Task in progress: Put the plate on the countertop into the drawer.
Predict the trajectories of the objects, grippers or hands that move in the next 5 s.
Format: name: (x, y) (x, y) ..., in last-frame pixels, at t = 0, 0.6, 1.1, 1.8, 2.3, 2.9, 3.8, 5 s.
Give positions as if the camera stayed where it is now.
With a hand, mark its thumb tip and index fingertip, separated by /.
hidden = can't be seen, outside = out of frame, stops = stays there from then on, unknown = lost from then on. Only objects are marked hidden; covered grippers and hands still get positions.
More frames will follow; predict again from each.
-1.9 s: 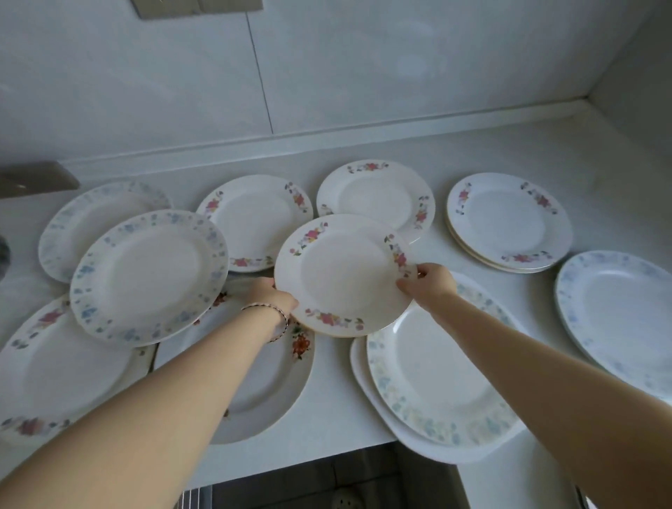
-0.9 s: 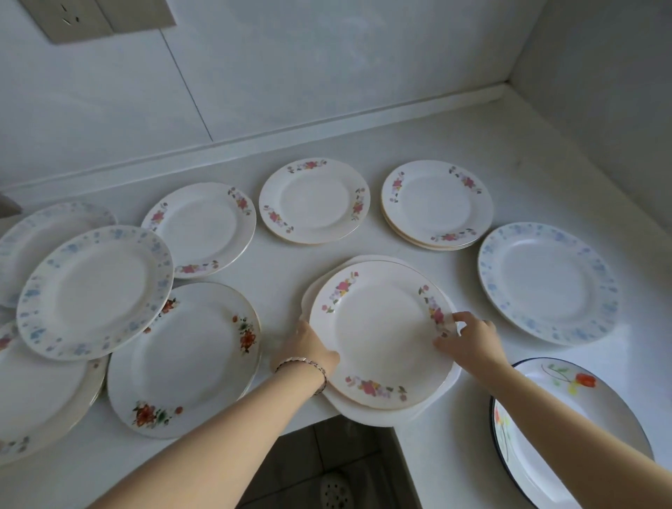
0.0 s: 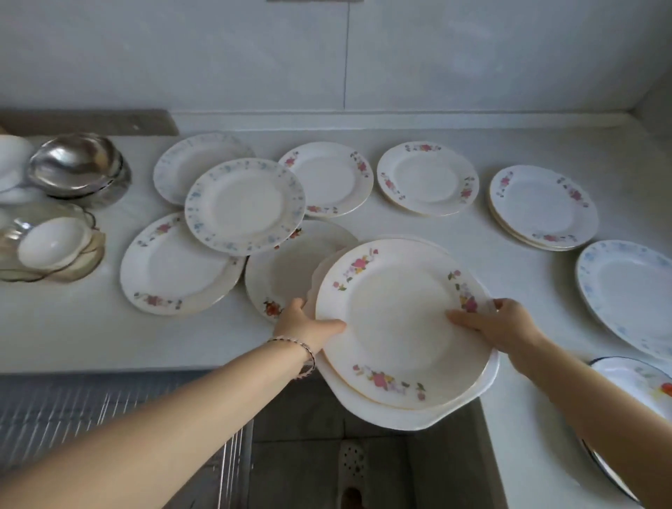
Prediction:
white plate with pink flowers: (403, 322) outside (121, 467) (189, 408) (189, 405) (159, 403) stops
white platter stacked with a blue-patterned plate: (403, 414) outside outside (157, 462) (161, 458) (134, 446) stops
white plate with blue-patterned rim: (245, 206) (245, 206) (245, 206) (245, 206) (245, 206) (245, 206) (247, 212) (118, 474)
left hand: (345, 323)/(314, 302) outside (68, 459)/(70, 419) (149, 390)/(144, 368) (137, 420)/(144, 411) (108, 334)/(107, 336) (199, 242)/(199, 225) outside/(46, 505)
right hand: (445, 315)/(463, 313) outside/(140, 469) (134, 477)/(189, 461) (202, 428)/(230, 429) (207, 434)/(206, 443) (166, 357)/(177, 349) (285, 223)/(292, 222) (147, 492)/(148, 495)

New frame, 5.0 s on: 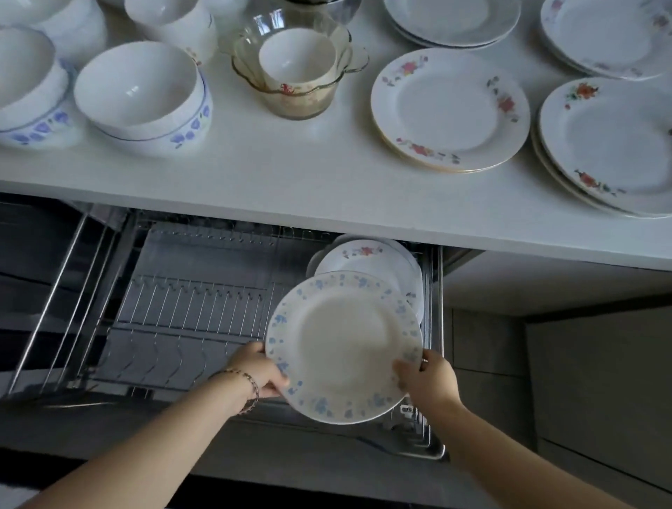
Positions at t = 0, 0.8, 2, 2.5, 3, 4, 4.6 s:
white plate with blue-patterned rim: (343, 346) (364, 302) (364, 329) (364, 329) (364, 329) (364, 329) hidden
stack of plates with red-orange flowers: (614, 145) (614, 145) (614, 145) (609, 157) (570, 225) (362, 312) (365, 298)
left hand: (284, 386)/(287, 361) (313, 308)/(306, 300) (533, 165)/(515, 160) (563, 172)/(539, 157) (490, 242)/(475, 208) (308, 308)/(302, 298) (329, 293)/(321, 286)
right hand: (399, 368)/(398, 371) (403, 335)/(410, 328) (644, 170)/(623, 165) (665, 154)/(671, 156) (644, 220)/(664, 219) (404, 332)/(412, 328) (389, 329)/(389, 329)

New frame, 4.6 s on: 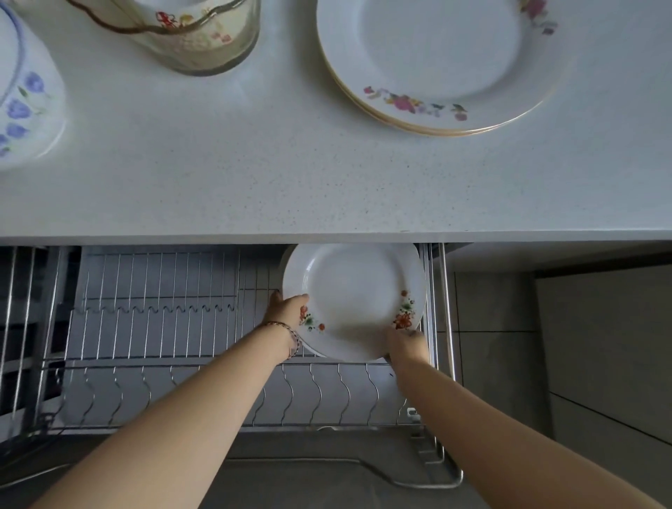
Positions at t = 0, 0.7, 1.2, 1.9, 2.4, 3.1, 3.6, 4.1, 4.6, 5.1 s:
stack of plates with red-orange flowers: (354, 297) (365, 305) (365, 305) (365, 305) (365, 305) hidden hidden hidden hidden hidden
stack of plates with pink flowers: (446, 40) (446, 40) (437, 42) (421, 241) (327, 358) (353, 294) (352, 292) (358, 302) stops
left hand: (308, 300)/(299, 291) (352, 283)/(362, 274) (364, 91)/(344, 88) (339, 330)/(300, 263) (257, 426)/(243, 383) (295, 316)/(283, 290) (328, 315)/(308, 308) (472, 285)/(501, 316) outside outside
right hand: (386, 334)/(386, 330) (416, 318)/(402, 307) (538, 50)/(547, 61) (559, 290)/(553, 257) (394, 401)/(397, 380) (412, 339)/(413, 316) (398, 338)/(392, 332) (587, 341)/(578, 361) outside outside

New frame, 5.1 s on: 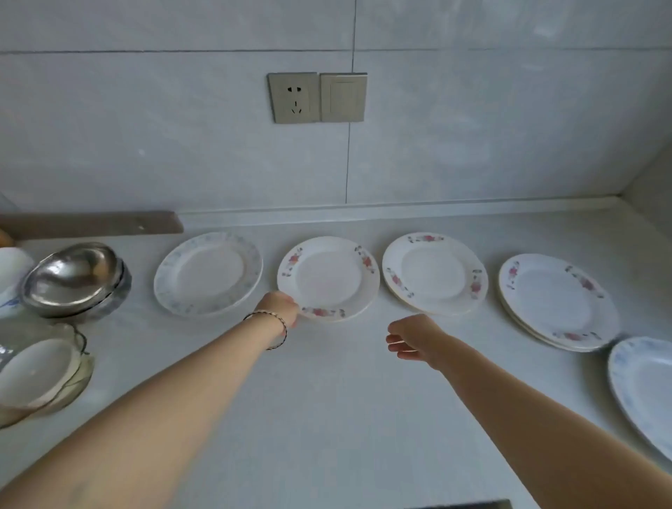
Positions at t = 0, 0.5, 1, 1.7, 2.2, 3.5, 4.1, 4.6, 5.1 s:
stack of plates with pink flowers: (329, 277) (328, 278) (331, 284) (247, 501) outside outside outside stops
left hand: (291, 308)/(301, 313) (287, 286)/(288, 279) (283, 302)/(284, 289) outside outside outside outside outside outside
right hand: (394, 332)/(390, 334) (355, 290)/(375, 293) (363, 292)/(375, 288) (303, 486)/(319, 453) outside outside outside outside outside

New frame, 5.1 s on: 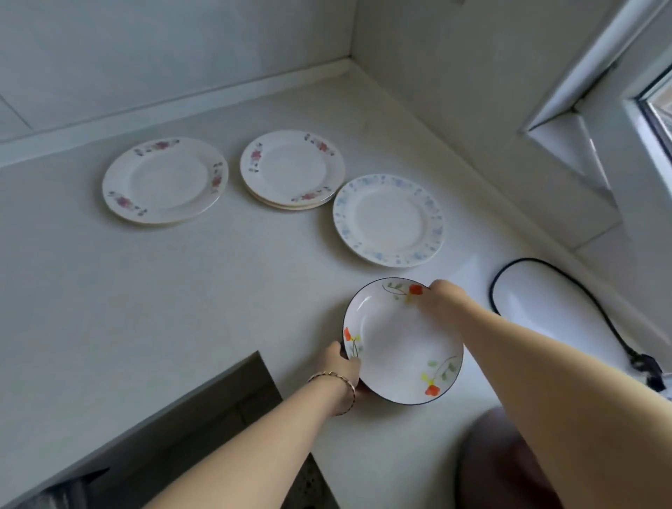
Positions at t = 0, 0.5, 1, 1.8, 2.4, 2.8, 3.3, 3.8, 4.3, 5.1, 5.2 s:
dark-rimmed dishes with orange tulips: (402, 340) (211, 396) outside outside outside stops
left hand: (354, 362)/(355, 356) (130, 455)/(130, 445) outside outside outside outside outside outside outside outside outside
right hand: (411, 291)/(424, 303) (261, 343)/(258, 339) outside outside outside outside outside outside outside outside outside

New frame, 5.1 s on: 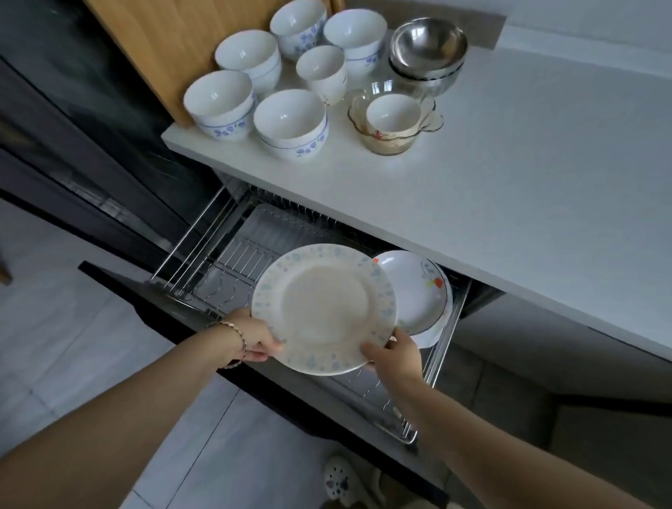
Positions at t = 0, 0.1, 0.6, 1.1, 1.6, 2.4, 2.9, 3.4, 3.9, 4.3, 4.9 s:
stack of plates with pale blue rims: (324, 309) (315, 302) (289, 256) (300, 251) (302, 245) (651, 370) stops
white plate with pink flowers: outside outside outside outside outside outside outside outside outside outside (511, 307)
left hand: (284, 349)/(281, 331) (273, 340)/(272, 324) (259, 294)/(259, 277) (279, 288)/(274, 274) (278, 278)/(271, 263) outside outside outside outside outside (489, 343)/(477, 318)
right hand: (363, 349)/(366, 334) (352, 344)/(356, 331) (303, 307)/(315, 301) (312, 306)/(323, 302) (323, 308)/(329, 314) outside outside outside outside outside outside/(660, 350)

